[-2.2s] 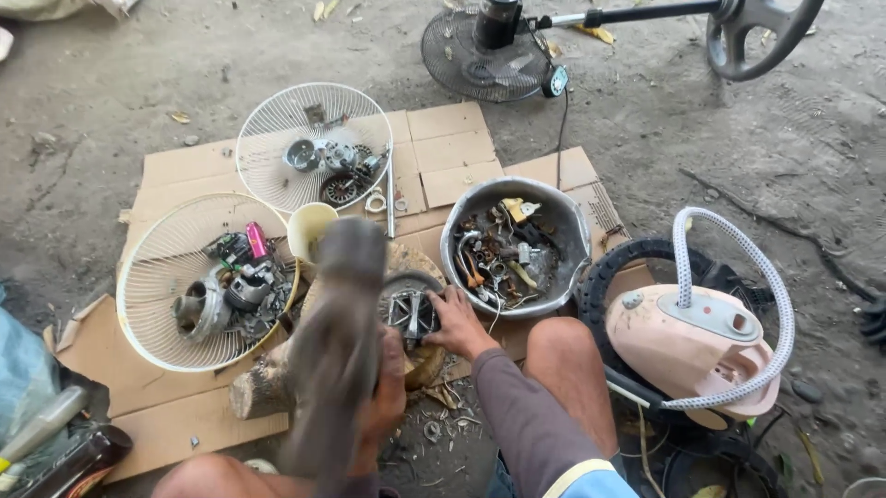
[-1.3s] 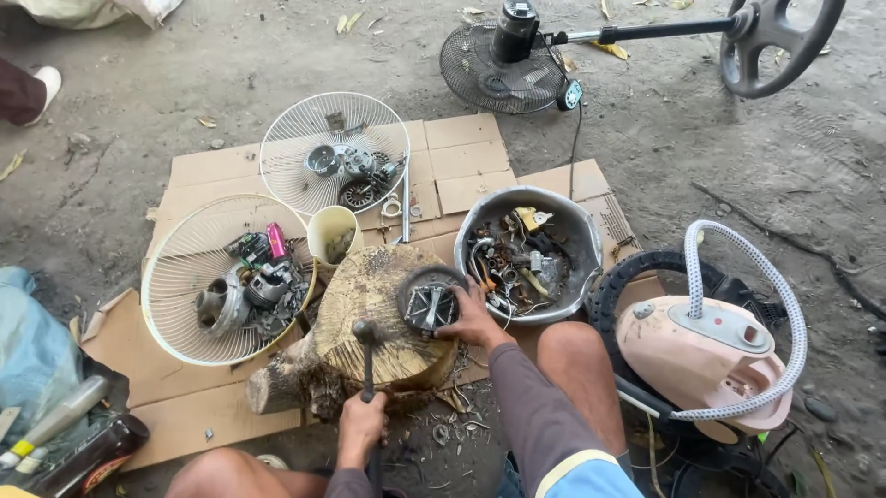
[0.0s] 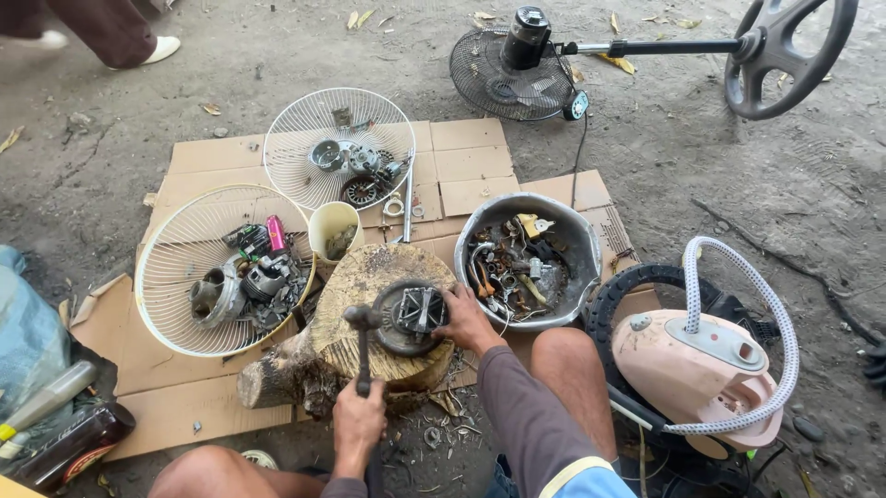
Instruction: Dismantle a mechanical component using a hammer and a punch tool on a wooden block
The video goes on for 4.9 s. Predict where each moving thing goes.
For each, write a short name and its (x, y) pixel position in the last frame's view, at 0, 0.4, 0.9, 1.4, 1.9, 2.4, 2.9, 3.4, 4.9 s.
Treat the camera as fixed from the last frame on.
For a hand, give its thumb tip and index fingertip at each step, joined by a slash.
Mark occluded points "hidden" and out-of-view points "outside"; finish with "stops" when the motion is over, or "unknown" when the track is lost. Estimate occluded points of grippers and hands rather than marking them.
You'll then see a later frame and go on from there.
ball-peen hammer: (364, 373) (404, 369) (341, 397) (406, 370) (401, 357) (397, 352) (356, 388) (377, 369) (368, 369)
left hand: (379, 379)/(383, 391) (406, 389)/(407, 393) (372, 371)/(353, 353) (410, 387)/(404, 393) (414, 369)/(414, 374) (401, 373)/(397, 356) (371, 395)/(374, 405) (393, 382)/(396, 393) (381, 386)/(380, 402)
right hand: (434, 336)/(438, 283) (435, 337)/(439, 285) (432, 339)/(443, 288) (435, 341)/(443, 297) (435, 342)/(446, 294) (432, 343)/(442, 295) (436, 344)/(445, 294) (439, 347)/(445, 299) (438, 343)/(448, 291)

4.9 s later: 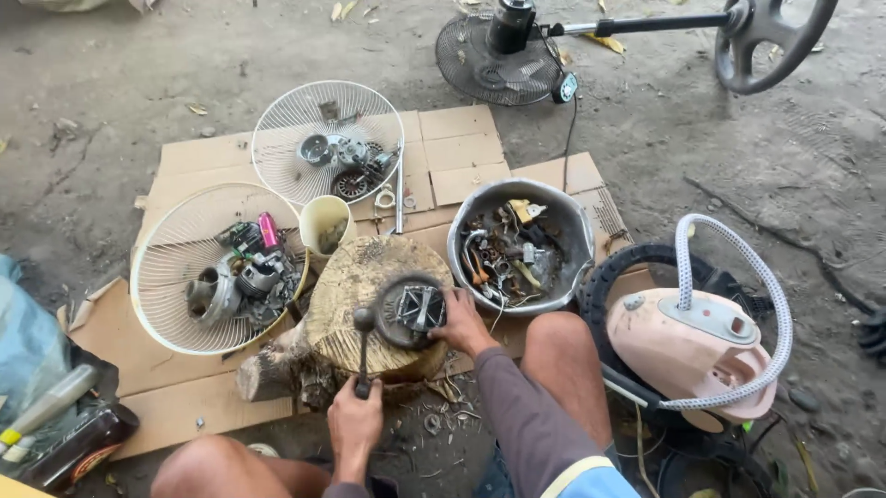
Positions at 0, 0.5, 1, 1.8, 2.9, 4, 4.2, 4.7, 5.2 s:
ball-peen hammer: (363, 371) (350, 395) (347, 396) (354, 389) (267, 387) (376, 306) (288, 371) (397, 338) (358, 358)
metal bicycle pedal: (421, 308) (409, 315) (406, 322) (411, 317) (410, 319) (414, 312) (411, 314) (423, 299) (425, 308)
left hand: (376, 387)/(375, 403) (362, 408)/(368, 415) (360, 406)/(369, 412) (366, 395)/(366, 403) (341, 340)/(327, 318) (396, 330)/(399, 333) (354, 315)/(323, 308) (399, 375)/(392, 362) (370, 369)/(374, 378)
right hand: (433, 342)/(441, 291) (425, 338)/(423, 287) (421, 346)/(420, 295) (425, 343)/(426, 291) (424, 346)/(423, 294) (431, 342)/(429, 290) (430, 342)/(429, 291) (427, 341)/(429, 287) (425, 333)/(432, 282)

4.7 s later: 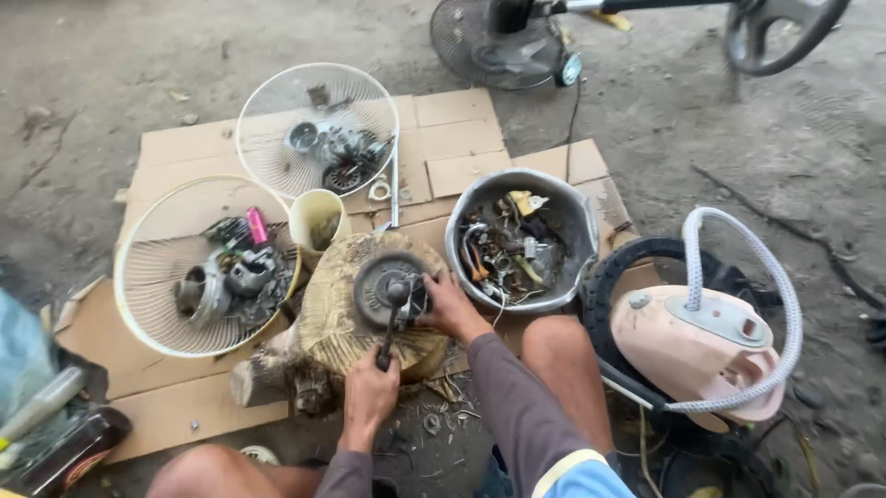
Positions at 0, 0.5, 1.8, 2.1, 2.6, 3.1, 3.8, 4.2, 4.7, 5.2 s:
ball-peen hammer: (388, 339) (348, 361) (345, 374) (351, 375) stops
metal bicycle pedal: (414, 297) (416, 307) (408, 299) (412, 293) (411, 289) (409, 278) (428, 306) (427, 322) (411, 310) (408, 319)
left hand: (391, 378)/(384, 364) (361, 372)/(365, 381) (359, 384)/(364, 398) (364, 393)/(369, 404) (367, 390)/(375, 401) stops
right hand: (419, 340)/(419, 285) (417, 333)/(423, 280) (412, 328)/(414, 276) (406, 296)/(413, 262) (425, 271)/(419, 260) (404, 288)/(412, 249) (434, 322)/(416, 286) (432, 361)/(425, 290) (416, 341)/(411, 287) (422, 344)/(403, 291)

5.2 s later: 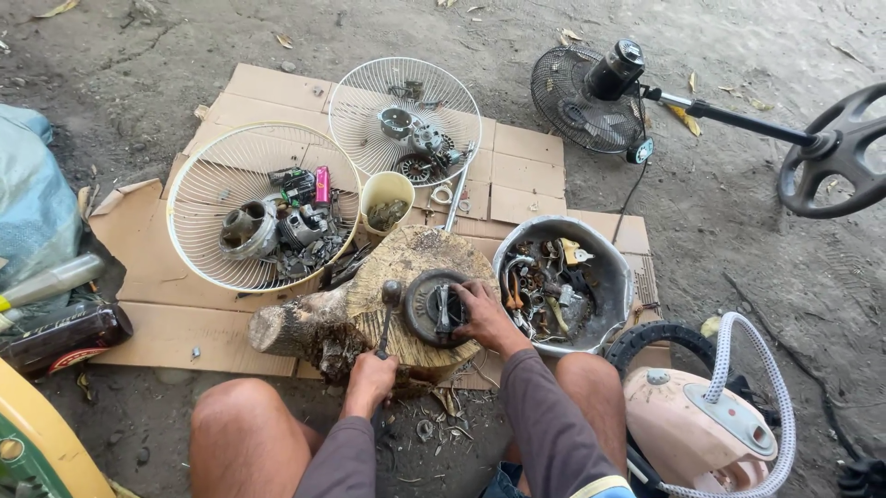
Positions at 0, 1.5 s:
ball-peen hammer: (385, 336) (427, 331)
left hand: (392, 359)/(395, 370) (426, 350)/(424, 349)
right hand: (454, 337)/(452, 282) (449, 351)/(465, 300)

